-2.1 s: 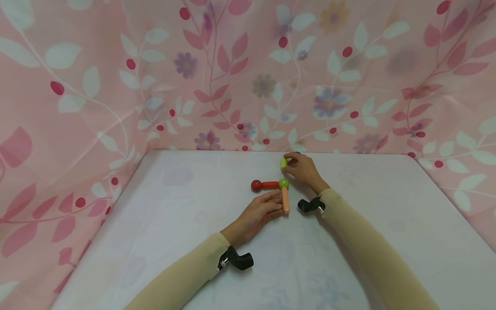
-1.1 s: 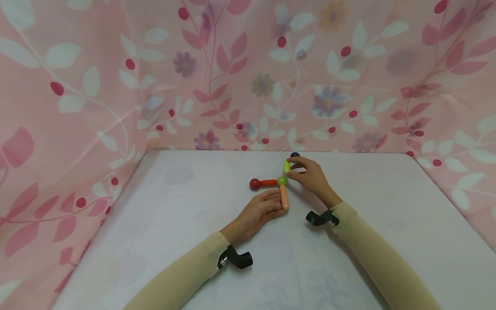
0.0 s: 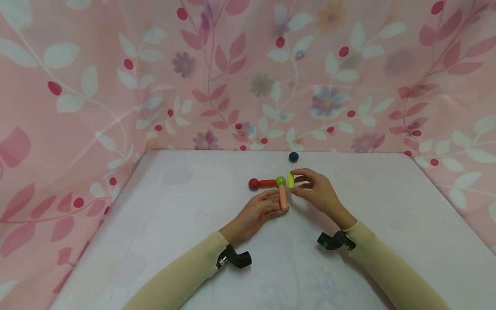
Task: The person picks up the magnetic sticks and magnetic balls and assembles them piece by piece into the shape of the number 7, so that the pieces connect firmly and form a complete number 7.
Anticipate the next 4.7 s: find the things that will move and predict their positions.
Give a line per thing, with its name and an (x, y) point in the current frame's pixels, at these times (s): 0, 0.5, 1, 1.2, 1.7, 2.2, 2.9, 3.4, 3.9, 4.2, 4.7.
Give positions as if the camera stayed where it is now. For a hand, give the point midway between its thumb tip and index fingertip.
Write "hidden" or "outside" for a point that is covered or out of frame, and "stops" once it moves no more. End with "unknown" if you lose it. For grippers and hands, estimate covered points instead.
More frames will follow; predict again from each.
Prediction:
yellow-green magnetic stick: (291, 181) (290, 189) (290, 196) (290, 198) (290, 206) (288, 215) stops
right hand: (289, 181) (289, 190) (288, 196) (289, 199) (289, 208) (287, 217) stops

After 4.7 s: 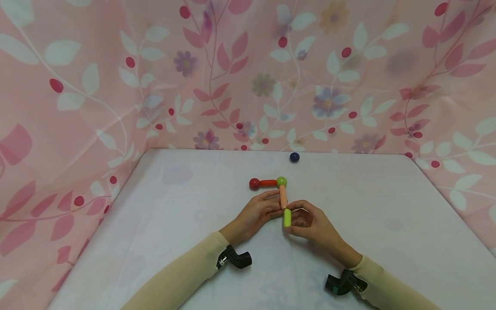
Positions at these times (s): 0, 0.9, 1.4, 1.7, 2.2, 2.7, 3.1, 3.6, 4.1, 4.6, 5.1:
right hand: (286, 220) (287, 218) (292, 218) (292, 219) (292, 220) (290, 219) (287, 220) (286, 220) (285, 218) (286, 217) (303, 183)

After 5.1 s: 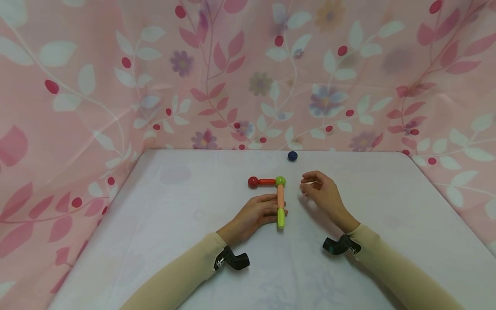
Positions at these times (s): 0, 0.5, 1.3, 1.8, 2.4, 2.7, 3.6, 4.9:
dark blue magnetic ball: (292, 156) (292, 156) (292, 156) (293, 157) (294, 158) (293, 159) (290, 165) (293, 182)
right hand: (301, 182) (299, 160) (291, 154) (291, 157) (293, 157) (293, 158) (288, 165) (292, 182)

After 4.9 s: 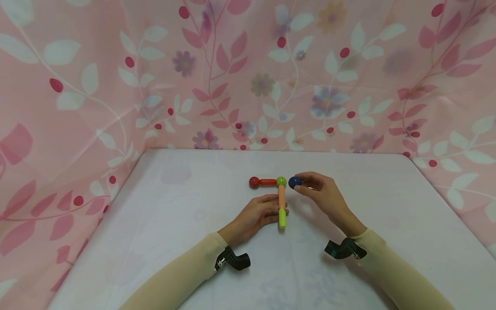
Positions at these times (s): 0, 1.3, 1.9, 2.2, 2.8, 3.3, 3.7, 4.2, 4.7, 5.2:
dark blue magnetic ball: (295, 183) (293, 204) (290, 211) (289, 216) (288, 223) (286, 227) stops
left hand: (280, 201) (280, 202) (279, 202) (277, 202) (278, 199) (278, 199) (278, 199) (275, 200) (252, 180) (252, 183)
right hand: (293, 183) (292, 205) (289, 213) (288, 217) (286, 225) (285, 229) stops

